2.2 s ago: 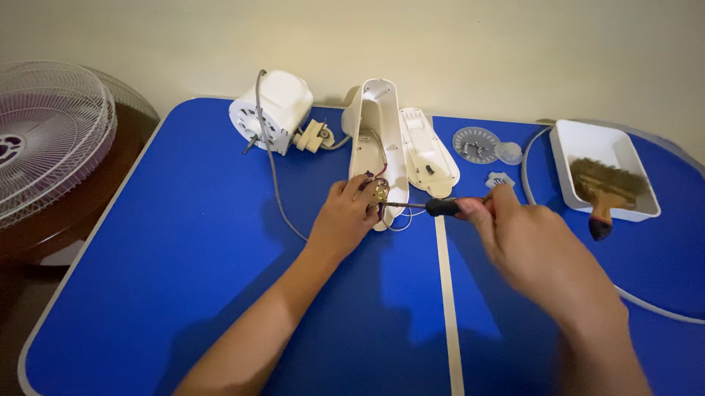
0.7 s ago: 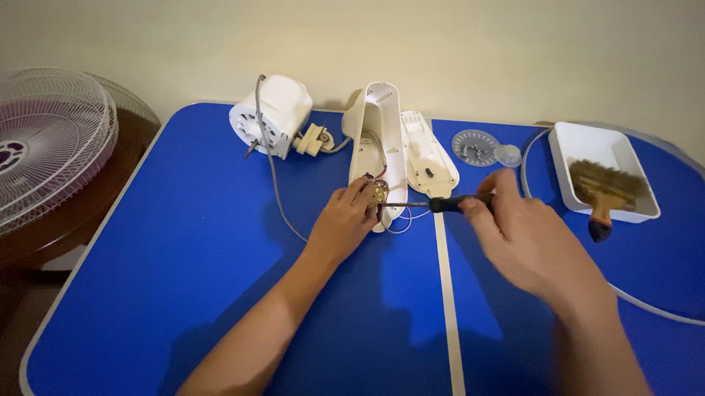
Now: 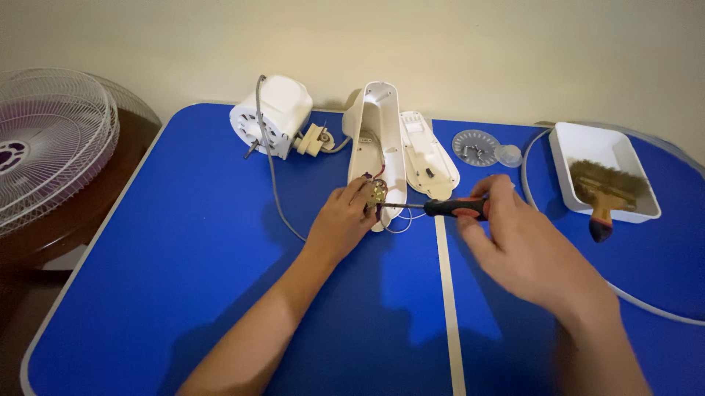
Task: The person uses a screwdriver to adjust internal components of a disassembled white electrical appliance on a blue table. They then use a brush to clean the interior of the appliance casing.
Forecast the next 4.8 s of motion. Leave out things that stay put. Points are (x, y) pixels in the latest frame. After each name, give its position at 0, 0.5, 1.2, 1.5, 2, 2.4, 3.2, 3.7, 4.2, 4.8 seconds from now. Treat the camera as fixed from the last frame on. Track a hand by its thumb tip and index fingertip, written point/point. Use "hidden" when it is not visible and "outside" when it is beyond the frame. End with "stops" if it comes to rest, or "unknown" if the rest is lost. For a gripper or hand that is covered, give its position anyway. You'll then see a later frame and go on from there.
black and red screwdriver: (441, 208) (435, 209) (437, 210) (438, 211) (438, 210) (442, 206) (441, 212) (464, 186) (433, 200) hidden
brass rotary switch with wires: (378, 192) (378, 192) (375, 189) (374, 191) (375, 190) (376, 191) (375, 190) (368, 194) (369, 206) (373, 206)
left hand: (372, 211)/(373, 185) (373, 210)/(373, 181) (366, 196)/(344, 164) (357, 194)/(345, 170) (356, 195)/(344, 172) (358, 196)/(346, 170) (358, 196)/(347, 168) (345, 205)/(347, 165) (345, 212)/(343, 172) (352, 214)/(356, 176)
right hand: (455, 209)/(477, 201) (452, 214)/(462, 209) (444, 230)/(453, 205) (438, 219)/(448, 207) (454, 225)/(470, 213) (460, 187)/(469, 218) (458, 209)/(468, 221) (488, 187)/(486, 190) (444, 215)/(448, 212) (402, 213)/(405, 176)

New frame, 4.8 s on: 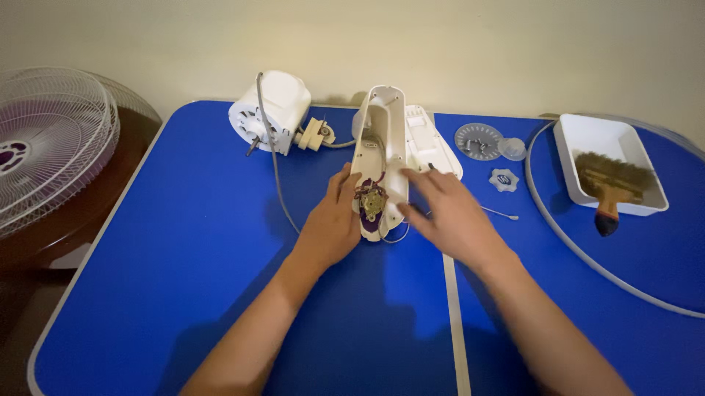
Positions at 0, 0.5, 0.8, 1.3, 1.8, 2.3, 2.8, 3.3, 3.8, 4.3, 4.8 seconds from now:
left hand: (353, 211)/(357, 172) (350, 212)/(353, 174) (350, 214)/(359, 178) (355, 210)/(368, 188) (355, 210)/(369, 188) (350, 210)/(365, 187) (350, 211)/(364, 189) (348, 206)/(366, 189) (347, 207)/(366, 192) (347, 207)/(365, 192) (345, 207)/(362, 184)
right hand: (403, 210)/(406, 172) (379, 224)/(372, 189) (377, 223)/(380, 189) (373, 229)/(374, 182) (378, 222)/(380, 191) (373, 221)/(376, 191) (387, 195)/(380, 179) (380, 189)/(363, 181) (383, 192)/(369, 176) (379, 194)/(367, 177) (362, 216)/(367, 181)

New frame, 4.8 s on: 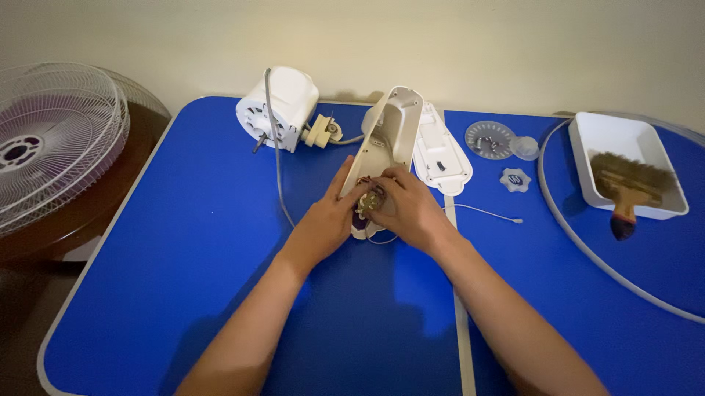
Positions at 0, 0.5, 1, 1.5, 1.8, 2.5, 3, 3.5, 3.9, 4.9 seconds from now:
brass rotary switch with wires: (370, 201) (371, 199) (369, 199) (367, 200) (365, 199) (386, 204) stops
left hand: (351, 205)/(369, 182) (361, 214)/(360, 181) (355, 212)/(362, 190) (352, 212)/(364, 195) (354, 211)/(362, 195) (381, 220)/(384, 202) (382, 219)/(382, 201) (382, 219)/(383, 202) (383, 218)/(382, 203) (384, 221)/(384, 196)
right hand: (369, 215)/(374, 179) (369, 215)/(371, 182) (366, 214)/(367, 184) (363, 215)/(362, 184) (362, 213)/(362, 184) (393, 202)/(385, 185) (389, 197)/(383, 183) (451, 159)/(448, 148) (440, 187)/(444, 181) (392, 197)/(387, 185)

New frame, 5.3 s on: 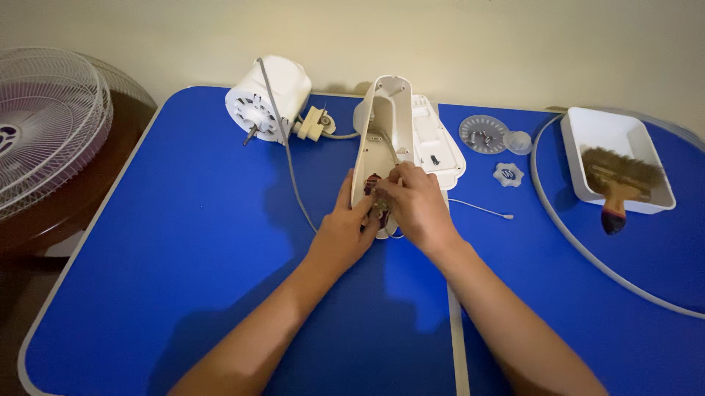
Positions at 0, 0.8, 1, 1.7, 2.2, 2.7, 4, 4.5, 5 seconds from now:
black and red screwdriver: hidden hidden hidden hidden (428, 218) (523, 152) (450, 174) (441, 183) (435, 193)
right hand: (386, 197)/(377, 186) (392, 207)/(379, 189) (391, 209)/(378, 190) (390, 199)/(380, 183) (421, 242)/(445, 231) (540, 124)/(541, 137) (462, 168)/(472, 155) (451, 191)/(459, 164) (428, 203)/(461, 186)

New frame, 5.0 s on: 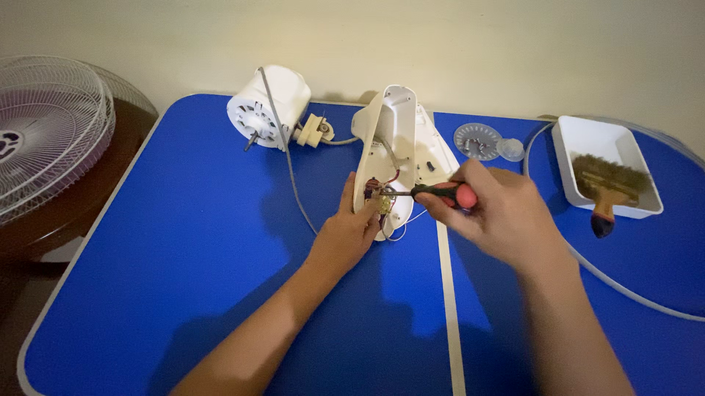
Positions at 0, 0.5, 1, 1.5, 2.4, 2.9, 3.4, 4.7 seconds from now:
black and red screwdriver: (430, 192) (429, 193) (426, 189) (425, 190) (422, 190) (422, 191) (418, 191) (490, 205)
left hand: (377, 217)/(379, 199) (377, 220)/(379, 196) (377, 219)/(379, 199) (376, 218)/(379, 195) (376, 219)/(379, 197) (376, 218)/(379, 196) (377, 219)/(380, 194) (390, 200)/(371, 153)
right hand: (424, 205)/(456, 190) (439, 188)/(447, 156) (451, 184)/(468, 175) (445, 194)/(443, 151) (445, 193)/(439, 142) (444, 189)/(440, 142) (430, 191)/(432, 169) (533, 197)/(529, 200)

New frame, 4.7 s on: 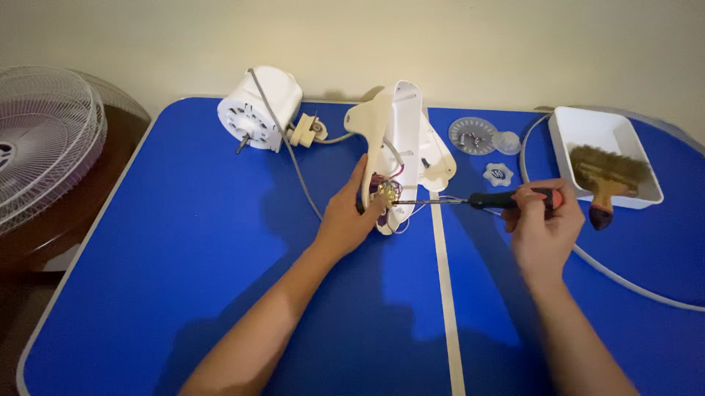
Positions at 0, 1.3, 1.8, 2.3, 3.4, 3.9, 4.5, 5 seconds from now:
black and red screwdriver: (485, 200) (468, 207) (469, 209) (462, 198) (458, 191) (456, 197) (458, 191) (454, 190)
left hand: (384, 199)/(362, 152) (380, 198)/(357, 156) (378, 197)/(356, 157) (378, 197)/(357, 156) (379, 209)/(352, 162) stops
right hand: (528, 190)/(524, 194) (504, 195)/(497, 201) (515, 185)/(490, 196) (492, 181)/(491, 165) (484, 194)/(477, 167) (476, 193)/(479, 176) (478, 180)/(479, 163) (474, 195)/(479, 174)

